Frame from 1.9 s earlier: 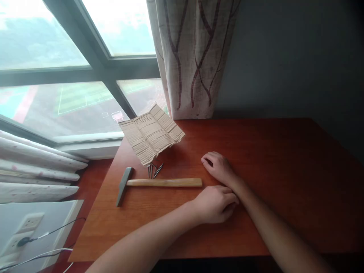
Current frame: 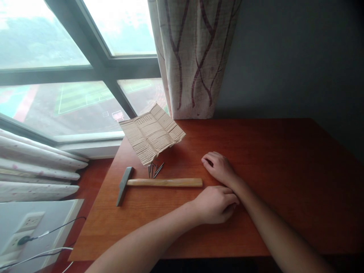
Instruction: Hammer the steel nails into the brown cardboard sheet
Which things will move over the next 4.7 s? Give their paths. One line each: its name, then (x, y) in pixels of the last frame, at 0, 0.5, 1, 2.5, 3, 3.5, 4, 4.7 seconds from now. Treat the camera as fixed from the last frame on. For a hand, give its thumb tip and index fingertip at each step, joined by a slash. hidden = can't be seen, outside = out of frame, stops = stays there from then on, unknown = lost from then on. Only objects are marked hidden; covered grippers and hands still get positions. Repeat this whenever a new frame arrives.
hammer with wooden handle: (157, 183) (157, 183) (157, 183) (157, 183) (157, 183) (156, 185) (156, 185) (237, 166)
left hand: (233, 209)/(238, 208) (233, 209)/(237, 208) (232, 208)/(237, 208) (238, 232)/(238, 229) outside outside outside outside
right hand: (203, 159)/(204, 164) (203, 159)/(204, 164) (203, 159)/(204, 164) (188, 172)/(186, 173) (152, 193)/(155, 184) (153, 191)/(156, 184) (155, 190)/(158, 184) (245, 180)/(245, 175)

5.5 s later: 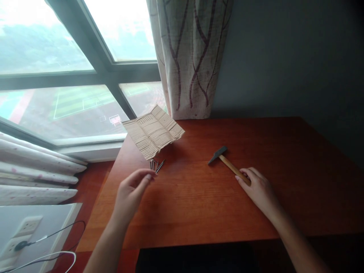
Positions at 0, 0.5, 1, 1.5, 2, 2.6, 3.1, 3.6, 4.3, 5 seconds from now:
hammer with wooden handle: (232, 167) (225, 151) (225, 151) (225, 151) (225, 151) (229, 159) (231, 158) (226, 144) stops
brown cardboard sheet: (154, 132) (154, 132) (158, 135) (188, 166) (192, 173) (193, 172) (200, 170) (202, 169) (209, 188) (206, 172)
left hand: (152, 176)/(154, 175) (137, 130)/(138, 132) (148, 131)/(149, 128) (174, 155)/(175, 153) (178, 161)/(178, 158) (179, 160)/(179, 158) (185, 157)/(185, 156) (178, 152)/(180, 151) (181, 170)/(182, 167) (180, 158)/(180, 156)
right hand: (237, 176)/(239, 174) (186, 120)/(184, 121) (169, 126)/(168, 127) (200, 156)/(197, 154) (204, 161)/(201, 160) (222, 158)/(222, 154) (227, 157)/(226, 153) (226, 146)/(221, 145) (225, 162)/(219, 152) (221, 151)/(218, 143)

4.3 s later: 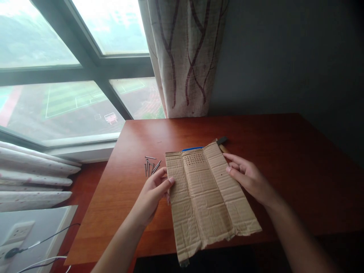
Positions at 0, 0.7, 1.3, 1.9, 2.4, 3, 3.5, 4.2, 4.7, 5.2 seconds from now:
brown cardboard sheet: (208, 197) (204, 179) (203, 179) (202, 179) (202, 178) stops
left hand: (177, 178)/(178, 174) (176, 164)/(176, 161) (166, 158)/(164, 156) (194, 179)/(196, 170) (194, 178)/(197, 169) (193, 179)/(197, 164) (190, 176)/(196, 165) (145, 171)/(143, 169) (145, 173)/(142, 176) (144, 170)/(140, 176)
right hand: (225, 167)/(219, 156) (221, 155)/(217, 145) (227, 153)/(226, 139) (202, 175)/(195, 163) (203, 174)/(195, 163) (203, 174)/(196, 161) (210, 165)/(201, 157) (234, 155)/(229, 156) (225, 150)/(225, 149) (224, 148)/(224, 145)

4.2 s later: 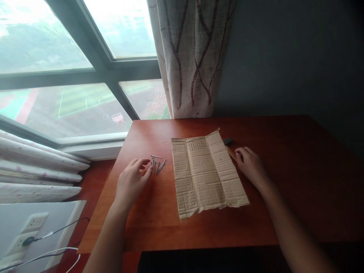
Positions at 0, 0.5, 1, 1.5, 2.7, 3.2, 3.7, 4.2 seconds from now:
left hand: (152, 167)/(149, 165) (151, 168)/(148, 171) (151, 166)/(147, 172) (161, 170)/(150, 168) (151, 158)/(151, 160) (151, 153)/(151, 156) (153, 157)/(154, 156) (150, 158)/(148, 161)
right hand: (238, 154)/(233, 155) (229, 149)/(228, 148) (227, 147)/(228, 144) stops

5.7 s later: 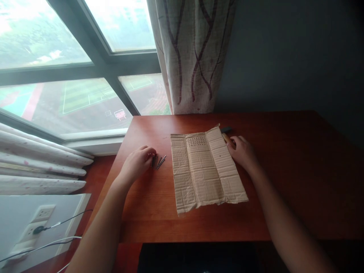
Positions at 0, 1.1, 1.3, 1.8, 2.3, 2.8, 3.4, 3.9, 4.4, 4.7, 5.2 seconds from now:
left hand: (151, 156)/(156, 156) (161, 156)/(164, 159) (160, 156)/(163, 159) (159, 166)/(153, 160) (157, 162)/(156, 162) (157, 157)/(155, 158) (156, 165)/(152, 164) (154, 165)/(151, 163) (153, 163)/(151, 162) (153, 163)/(151, 163) (151, 160)/(150, 162)

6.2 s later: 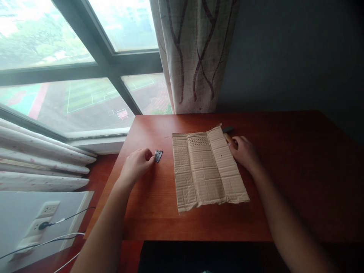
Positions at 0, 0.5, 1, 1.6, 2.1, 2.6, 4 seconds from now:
single steel nail: hidden hidden hidden (161, 150) (167, 153) (182, 149) (205, 139)
left hand: (154, 157)/(151, 160) (153, 157)/(151, 160) (153, 156)/(151, 161) (158, 156)/(156, 157) (165, 158)/(159, 156) (184, 150)/(180, 148) (205, 142)/(207, 142)

